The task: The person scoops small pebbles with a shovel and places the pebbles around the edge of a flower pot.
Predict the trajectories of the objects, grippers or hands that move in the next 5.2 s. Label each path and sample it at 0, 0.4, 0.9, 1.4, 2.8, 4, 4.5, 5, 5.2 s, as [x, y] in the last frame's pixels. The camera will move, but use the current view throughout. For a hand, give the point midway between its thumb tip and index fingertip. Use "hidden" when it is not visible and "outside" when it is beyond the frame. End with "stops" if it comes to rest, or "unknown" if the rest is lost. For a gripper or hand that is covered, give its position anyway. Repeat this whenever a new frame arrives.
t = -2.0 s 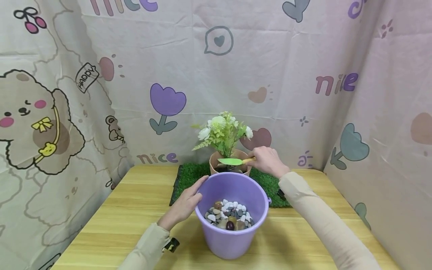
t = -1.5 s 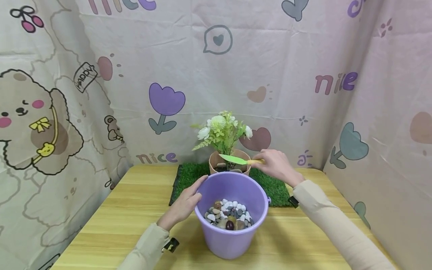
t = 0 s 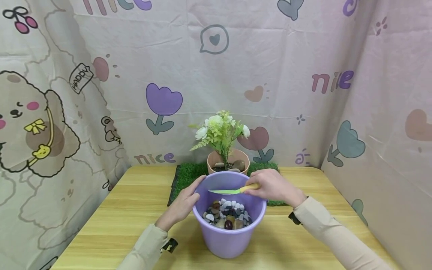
green shovel with orange handle: [238, 191] [238, 193] [236, 198] [236, 203] [235, 199] [235, 188] stops
small light brown pebble: [216, 204] [216, 204] [216, 204] [216, 204] [216, 202] [207, 187] [207, 185] [213, 186] [219, 188]
right hand: [242, 194] [240, 196] [240, 200] [242, 203] [237, 201] [240, 188] [241, 187] [242, 188] [244, 188]

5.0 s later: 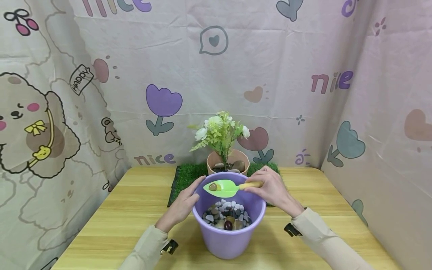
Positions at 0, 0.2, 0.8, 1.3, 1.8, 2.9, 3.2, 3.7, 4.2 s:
green shovel with orange handle: [236, 187] [238, 188] [251, 172] [253, 164] [248, 159] [252, 163] [250, 163] [245, 174] [242, 200]
small light brown pebble: [213, 187] [218, 188] [232, 169] [237, 162] hidden hidden hidden hidden hidden
right hand: [241, 189] [244, 189] [257, 174] [256, 167] [251, 162] [255, 167] [253, 168] [249, 178] [248, 201]

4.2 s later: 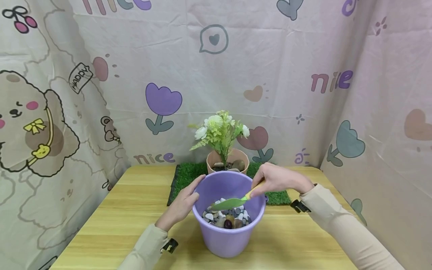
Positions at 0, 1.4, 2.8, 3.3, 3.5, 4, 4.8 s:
green shovel with orange handle: [242, 200] [243, 205] [243, 200] [239, 194] [236, 196] [230, 197] [233, 188]
dark red round pebble: [227, 224] [227, 224] [227, 224] [227, 224] [210, 208] [208, 209] [205, 191]
amber yellow pebble: hidden [232, 203] [228, 200] [219, 200] [216, 201] [214, 202] [211, 186]
right hand: [248, 200] [249, 203] [249, 199] [243, 196] [240, 198] [232, 199] [236, 188]

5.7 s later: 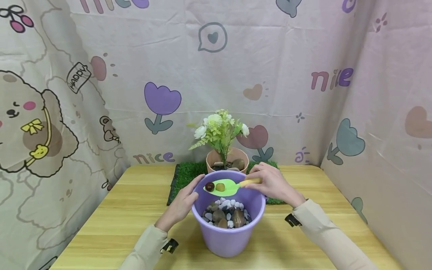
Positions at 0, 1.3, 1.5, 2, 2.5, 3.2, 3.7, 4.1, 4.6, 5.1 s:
green shovel with orange handle: [236, 186] [241, 182] [241, 181] [245, 168] [239, 166] [233, 162] [235, 164] [240, 172] [242, 185] [241, 196]
dark red round pebble: [210, 186] [220, 174] [221, 174] [227, 159] [219, 167] hidden hidden hidden hidden hidden
amber yellow pebble: [220, 187] [227, 179] [228, 178] [234, 164] [227, 168] hidden hidden hidden hidden hidden
right hand: [241, 187] [248, 186] [247, 185] [248, 172] [242, 169] [238, 169] [240, 170] [246, 180] [247, 192] [244, 200]

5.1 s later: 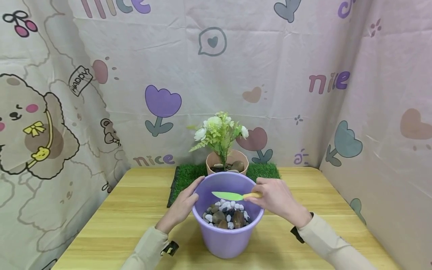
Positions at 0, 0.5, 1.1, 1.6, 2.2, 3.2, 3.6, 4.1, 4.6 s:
green shovel with orange handle: [241, 197] [242, 210] [239, 209] [238, 204] [234, 200] [238, 188] stops
gray-beige oval pebble: [219, 218] [218, 216] [219, 210] [217, 204] [214, 202] [215, 183] stops
right hand: [244, 201] [247, 209] [242, 208] [240, 204] [236, 201] [242, 191] stops

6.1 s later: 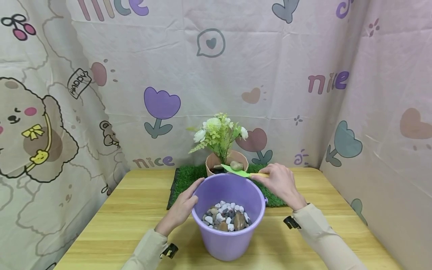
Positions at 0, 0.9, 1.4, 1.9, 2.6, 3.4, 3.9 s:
green shovel with orange handle: [247, 175] [248, 175] [246, 177] [246, 186] [249, 212] [243, 204] [236, 202]
large glossy brown pebble: [239, 221] [239, 221] [239, 221] [239, 221] [238, 219] [227, 208] [214, 207]
right hand: [250, 178] [253, 179] [252, 181] [251, 188] [248, 204] [247, 199] [239, 202]

